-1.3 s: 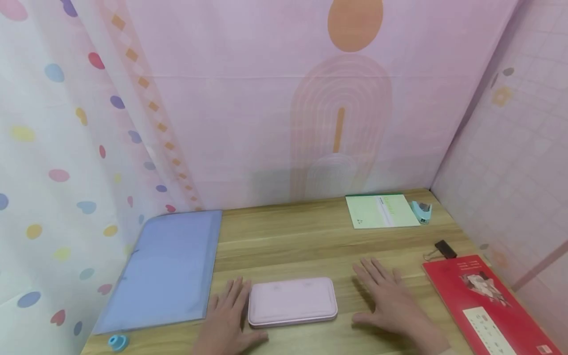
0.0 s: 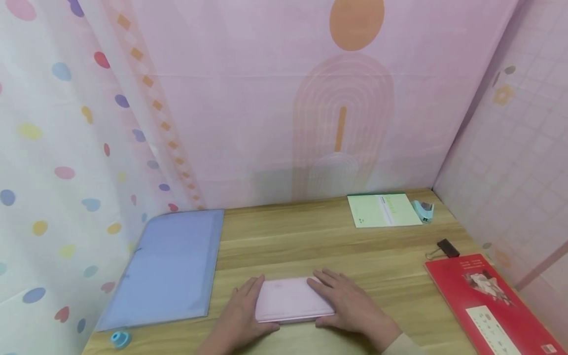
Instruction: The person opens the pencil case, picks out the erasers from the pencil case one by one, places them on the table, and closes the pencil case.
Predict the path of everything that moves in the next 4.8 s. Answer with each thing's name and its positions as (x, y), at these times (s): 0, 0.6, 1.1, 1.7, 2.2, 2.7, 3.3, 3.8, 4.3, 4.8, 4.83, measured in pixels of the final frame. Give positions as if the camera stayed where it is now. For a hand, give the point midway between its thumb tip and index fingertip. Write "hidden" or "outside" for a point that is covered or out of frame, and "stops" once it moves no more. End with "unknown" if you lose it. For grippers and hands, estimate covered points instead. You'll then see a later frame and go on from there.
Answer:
pink pencil case: (292, 300) (292, 299) (292, 299) (294, 298) (293, 299) (294, 293) (294, 269) (294, 261) stops
left hand: (259, 298) (259, 298) (259, 298) (259, 297) (244, 309) (251, 305) (253, 293) (254, 283) stops
right hand: (297, 299) (297, 298) (298, 298) (300, 297) (311, 292) (306, 274) (297, 245) (294, 231) (296, 236) (287, 264) (287, 264)

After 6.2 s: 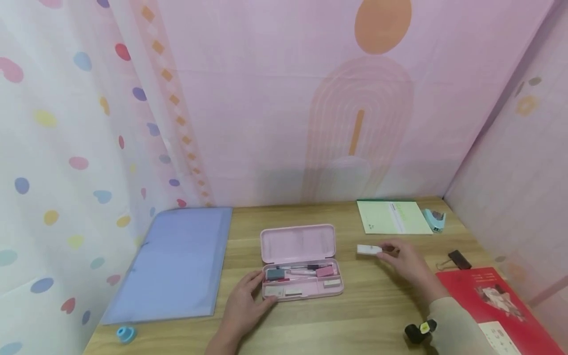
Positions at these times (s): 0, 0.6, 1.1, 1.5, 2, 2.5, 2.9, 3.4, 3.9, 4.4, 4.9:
pink eraser: (325, 271) (325, 271) (325, 271) (325, 271) (325, 271) (324, 274) (324, 275) (351, 259) (359, 261) stops
right hand: (362, 248) (364, 246) (363, 245) (364, 242) (315, 263) (310, 270) (310, 270) (333, 257) (342, 257) (342, 257) (346, 254)

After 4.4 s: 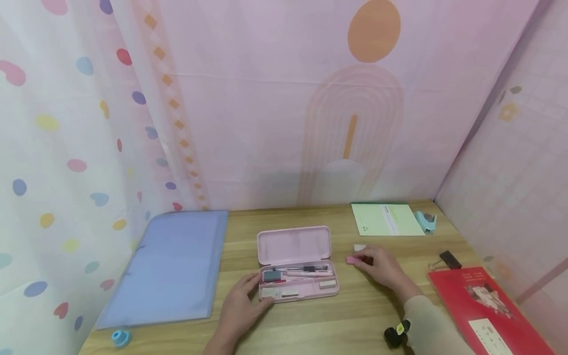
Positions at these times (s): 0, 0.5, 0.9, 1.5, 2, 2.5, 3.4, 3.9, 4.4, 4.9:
small white eraser: (328, 284) (328, 284) (328, 284) (325, 284) (324, 283) (348, 258) (378, 262) stops
right hand: (338, 259) (341, 255) (328, 264) (310, 283) (310, 282) (335, 257) (364, 261) (363, 261) (362, 259) (308, 268)

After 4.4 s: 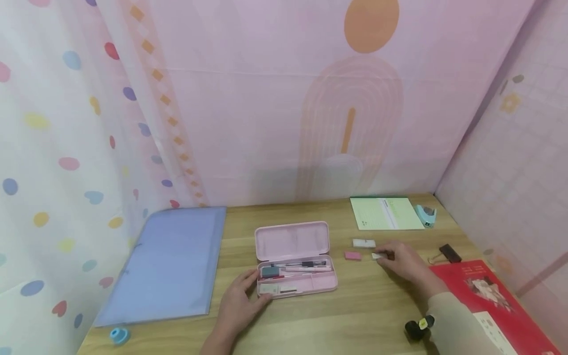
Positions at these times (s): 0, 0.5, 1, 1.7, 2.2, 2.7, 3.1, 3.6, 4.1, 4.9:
dark teal eraser: (270, 271) (270, 271) (270, 271) (269, 271) (268, 272) (270, 272) (279, 273) (349, 266) (360, 270) (359, 270)
right hand: (361, 255) (306, 264) (262, 269) (258, 269) (259, 272) (260, 271) (267, 272) (332, 263) (345, 268) (343, 268)

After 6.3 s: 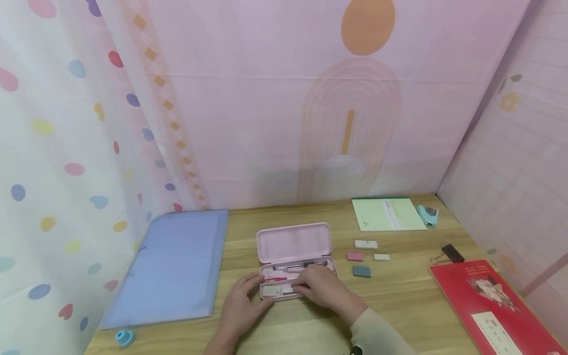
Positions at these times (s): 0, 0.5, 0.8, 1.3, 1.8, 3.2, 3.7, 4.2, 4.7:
slim white eraser with dark stripe: (289, 291) (314, 275) (379, 262) (389, 268) (386, 271) stops
pale grey eraser: (272, 291) (272, 291) (272, 291) (272, 291) (272, 291) (272, 291) (270, 291) (274, 289) (369, 290)
right hand: (279, 287) (305, 271) (366, 260) (376, 267) (369, 270) (270, 288) (264, 289) (267, 282) (356, 283)

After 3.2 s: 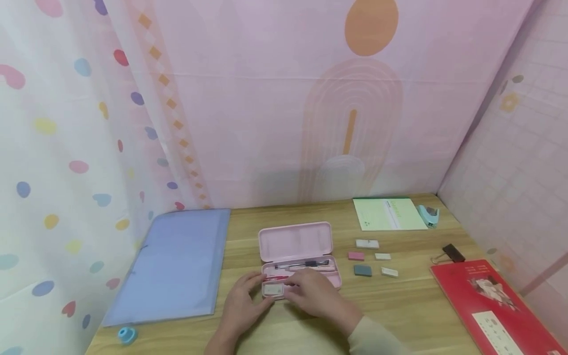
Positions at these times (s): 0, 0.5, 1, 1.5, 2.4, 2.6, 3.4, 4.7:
pink pencil case: (298, 260) (298, 260) (298, 260) (298, 260) (298, 260) (298, 260) (298, 260) (295, 278)
pale grey eraser: (273, 290) (272, 289) (276, 288) (370, 289) (381, 290) stops
left hand: (259, 285) (258, 285) (258, 285) (259, 285) (259, 284) (258, 281) (252, 244) (278, 293)
right hand: (272, 287) (266, 287) (269, 281) (357, 282) (364, 288) (363, 277) (314, 231) (296, 268)

